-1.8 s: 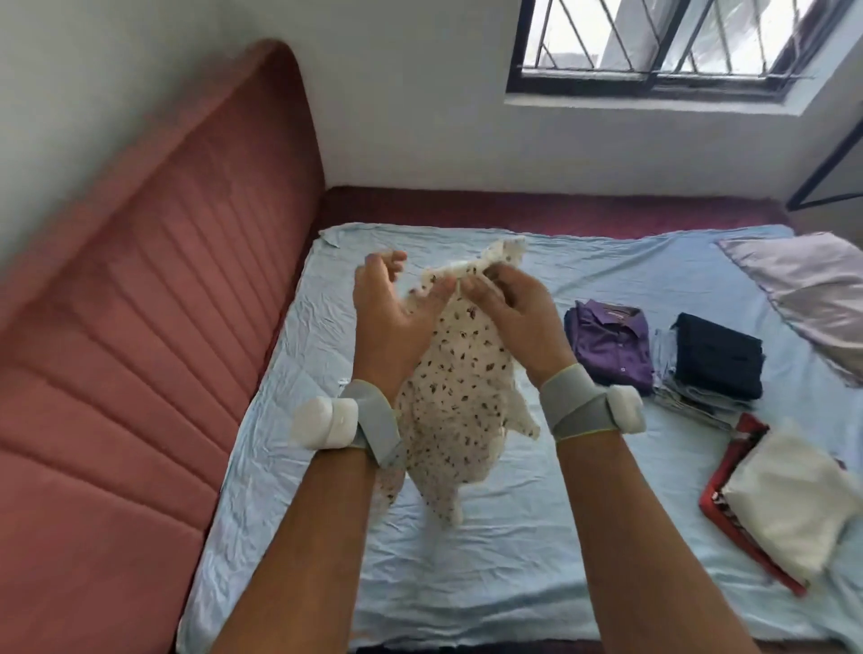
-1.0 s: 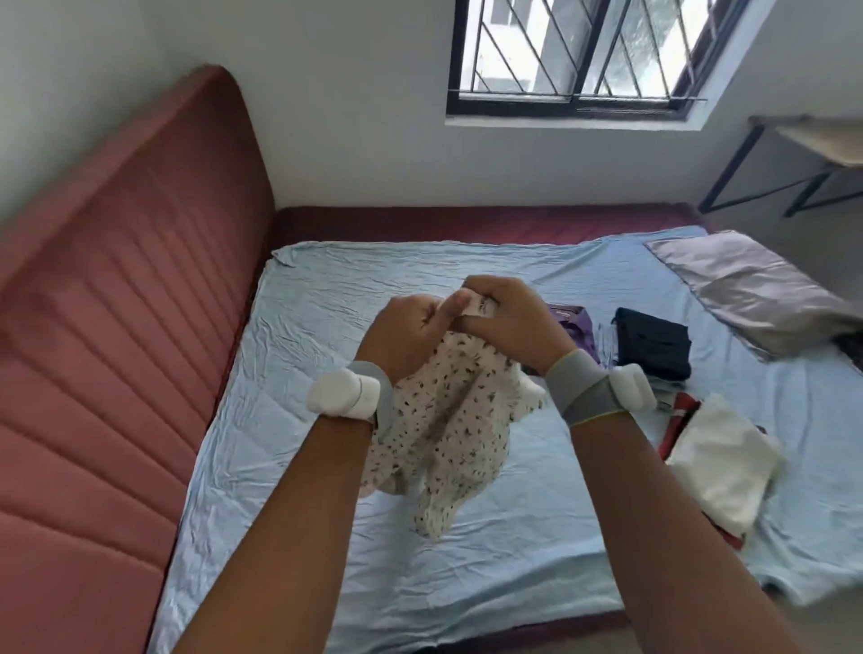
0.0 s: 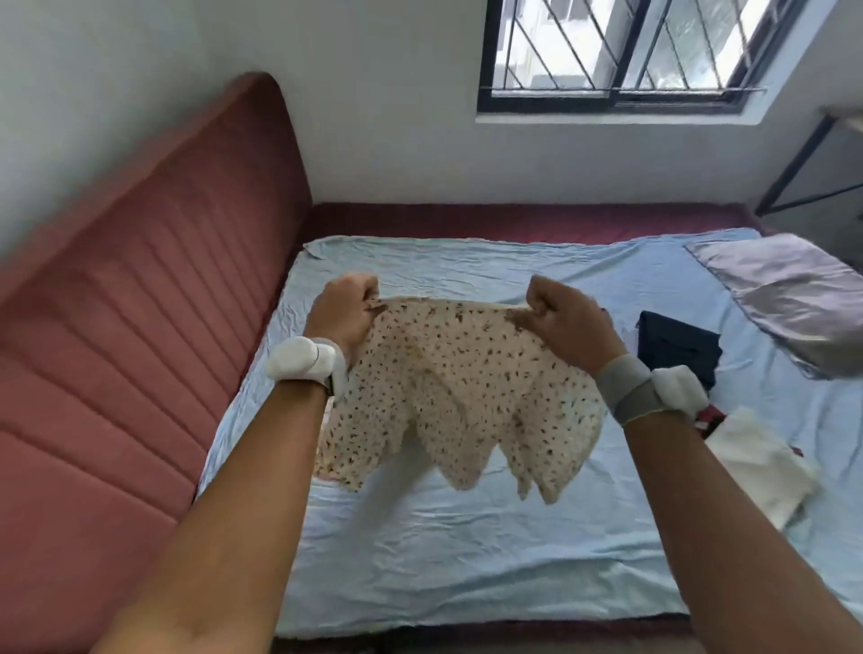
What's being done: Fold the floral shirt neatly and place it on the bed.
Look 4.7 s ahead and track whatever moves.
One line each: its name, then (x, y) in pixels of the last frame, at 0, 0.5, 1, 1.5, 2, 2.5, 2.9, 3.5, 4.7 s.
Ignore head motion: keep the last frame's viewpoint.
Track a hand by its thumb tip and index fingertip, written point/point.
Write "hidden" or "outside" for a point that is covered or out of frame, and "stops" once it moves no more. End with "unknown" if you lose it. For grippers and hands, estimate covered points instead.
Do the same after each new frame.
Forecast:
cream floral shirt: (458, 378) (466, 364) (454, 417) (422, 321) (402, 260) (419, 392) (413, 412) (397, 407) (409, 419)
left hand: (383, 302)/(371, 304) (370, 311)/(376, 302) (343, 375)/(359, 369) (309, 226)/(316, 233) (306, 265)/(310, 275) (338, 470)/(350, 451) (352, 469)/(335, 474) (296, 409)/(288, 413) (370, 475)/(340, 457)
right hand: (508, 312)/(544, 312) (551, 310)/(537, 312) (512, 389)/(517, 375) (506, 239)/(498, 236) (494, 276)/(485, 272) (483, 478)/(486, 456) (428, 484)/(442, 472) (359, 444)/(366, 422) (419, 460)/(435, 444)

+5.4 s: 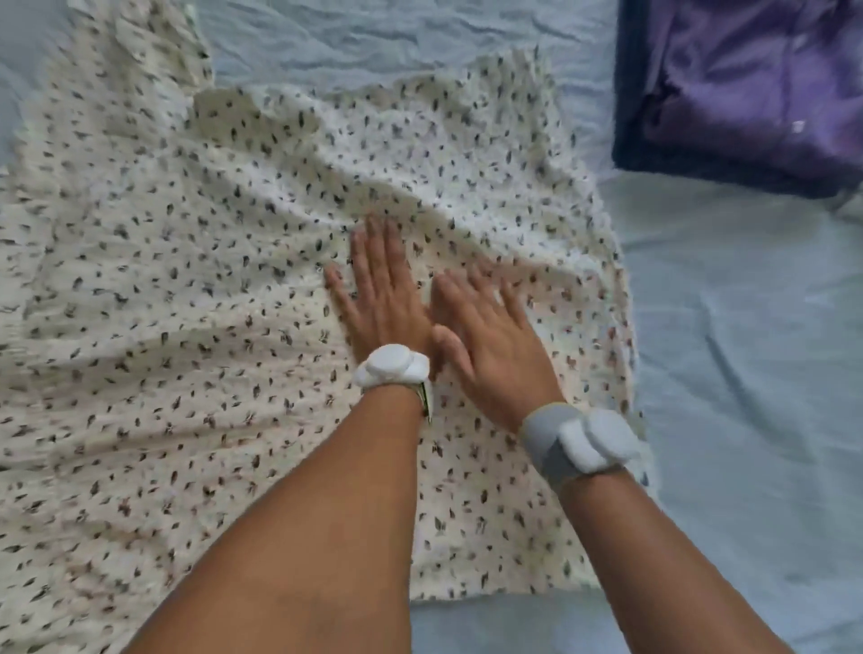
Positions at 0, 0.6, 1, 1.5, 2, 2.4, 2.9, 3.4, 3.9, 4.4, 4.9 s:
cream floral shirt: (290, 310) (299, 315) (297, 309) (303, 326) (310, 349) (298, 325) (263, 281) (251, 297) (158, 280) (194, 281) (164, 283)
left hand: (436, 270)/(381, 227) (432, 277)/(383, 229) (431, 276)/(382, 227) (438, 274)/(390, 228) (529, 613)/(503, 492) (384, 346)/(404, 325) (361, 323)/(347, 268) (231, 367)/(241, 335) outside/(15, 317) outside (17, 315)/(59, 313)
right hand: (449, 320)/(457, 268) (512, 126)/(546, 79) (501, 113)/(536, 66) (553, 395)/(598, 341) (561, 599)/(564, 527) (653, 350)/(623, 326) (480, 372)/(476, 322) (260, 440)/(287, 412) (169, 262)/(164, 258) (192, 364)/(189, 359) (157, 216)/(221, 168)

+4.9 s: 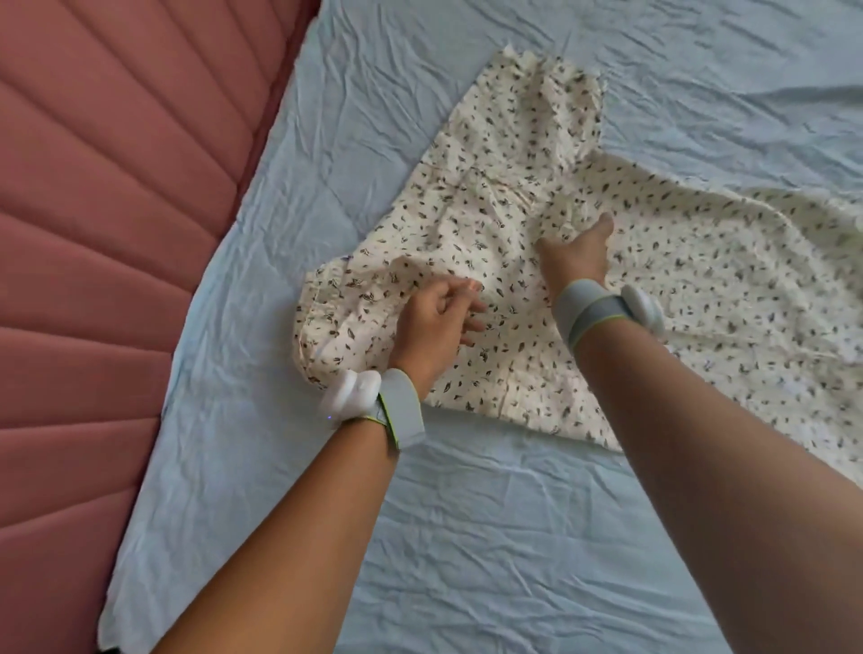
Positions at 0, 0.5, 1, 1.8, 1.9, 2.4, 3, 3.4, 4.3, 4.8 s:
cream floral shirt: (546, 290) (569, 293) (577, 295) (554, 310) (572, 317) (611, 301) (629, 346) (611, 346) (567, 331) (616, 345)
left hand: (466, 283)/(478, 289) (456, 256)/(456, 262) (535, 329)/(528, 277) (670, 259)/(664, 207) (679, 213)/(673, 162) (696, 178)/(691, 146) (800, 354)/(777, 322) (754, 347)/(719, 284) (547, 201)/(508, 182) (501, 209)/(489, 220)
right hand: (545, 235)/(600, 214) (564, 371)/(549, 353) (546, 353)/(564, 305) (687, 284)/(700, 235) (724, 243)/(747, 198) (815, 219)/(812, 201) (829, 374)/(838, 334) (815, 353)/outside (606, 317)/(619, 291) (619, 322)/(650, 294)

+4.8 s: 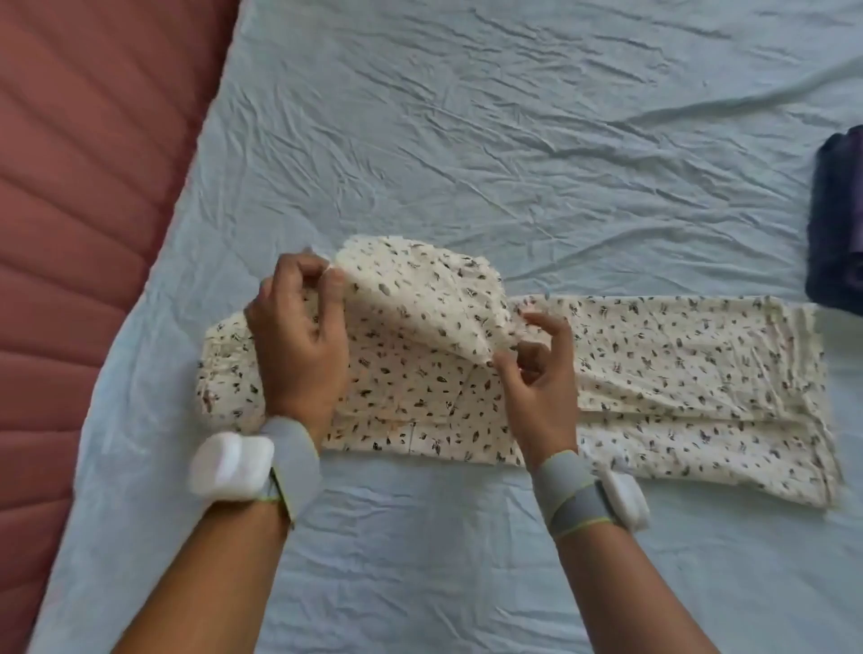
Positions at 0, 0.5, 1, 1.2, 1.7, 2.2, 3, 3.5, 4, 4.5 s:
cream floral shirt: (485, 371) (497, 372) (467, 380) (458, 380) (496, 377) (490, 378) (473, 380) (423, 376) (418, 372) (529, 422)
left hand: (340, 259)/(339, 269) (340, 305)/(326, 283) (396, 350)/(382, 297) (402, 342)/(364, 286) (469, 365)/(431, 307) (712, 415)/(692, 359) (535, 309)/(573, 318) (550, 346)/(526, 302) (531, 356)/(505, 316) (626, 425)/(604, 385)
right hand: (500, 346)/(523, 316) (468, 359)/(474, 348) (459, 356)/(462, 352) (459, 356)/(469, 334) (497, 346)/(517, 302) (736, 378)/(811, 355) (638, 331)/(631, 315) (564, 382)/(572, 336) (583, 377)/(610, 333) (651, 380)/(645, 343)

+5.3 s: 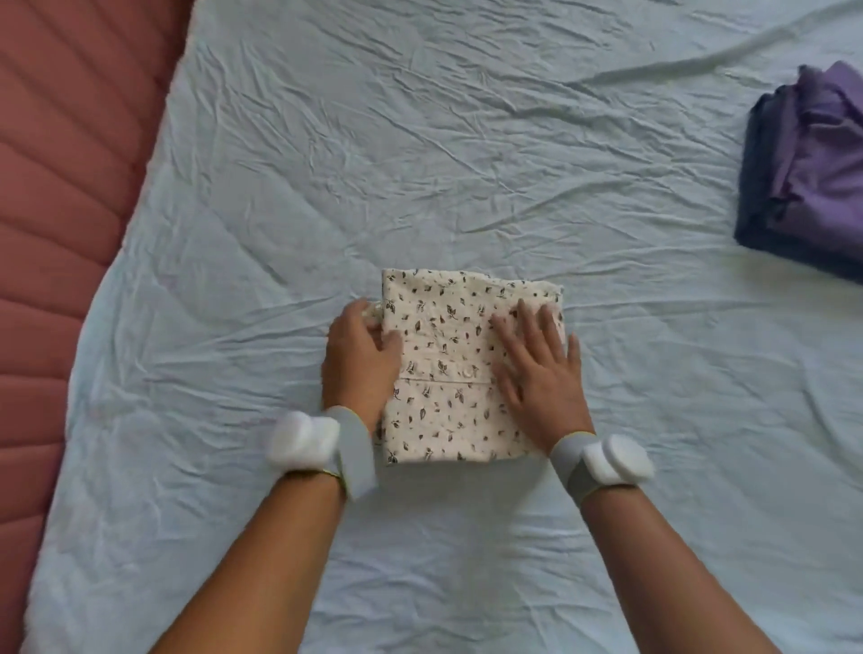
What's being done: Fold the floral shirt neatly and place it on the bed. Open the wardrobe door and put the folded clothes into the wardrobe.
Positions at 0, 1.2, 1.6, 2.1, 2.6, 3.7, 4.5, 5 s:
cream floral shirt: (465, 367) (487, 217) (510, 332) (511, 336) (521, 339) outside outside outside
left hand: (392, 329)/(371, 301) (352, 203)/(452, 185) (436, 367)/(433, 355) (426, 357)/(427, 353) (494, 335)/(461, 380) (856, 164)/(824, 144) outside unknown
right hand: (499, 362)/(501, 312) (518, 300)/(466, 245) (525, 463)/(481, 410) (523, 374)/(537, 329) (547, 363)/(581, 327) outside outside unknown

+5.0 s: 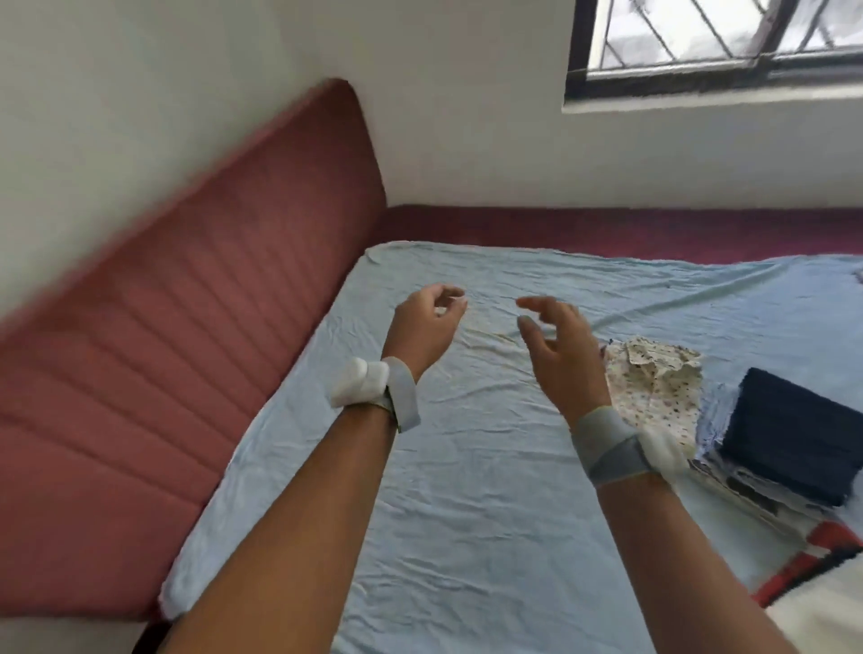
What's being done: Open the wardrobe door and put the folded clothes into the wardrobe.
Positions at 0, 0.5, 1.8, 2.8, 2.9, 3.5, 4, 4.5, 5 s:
left hand: (463, 297)/(465, 294) (105, 375)/(115, 364) unknown
right hand: (523, 315)/(515, 301) (174, 368)/(147, 354) unknown

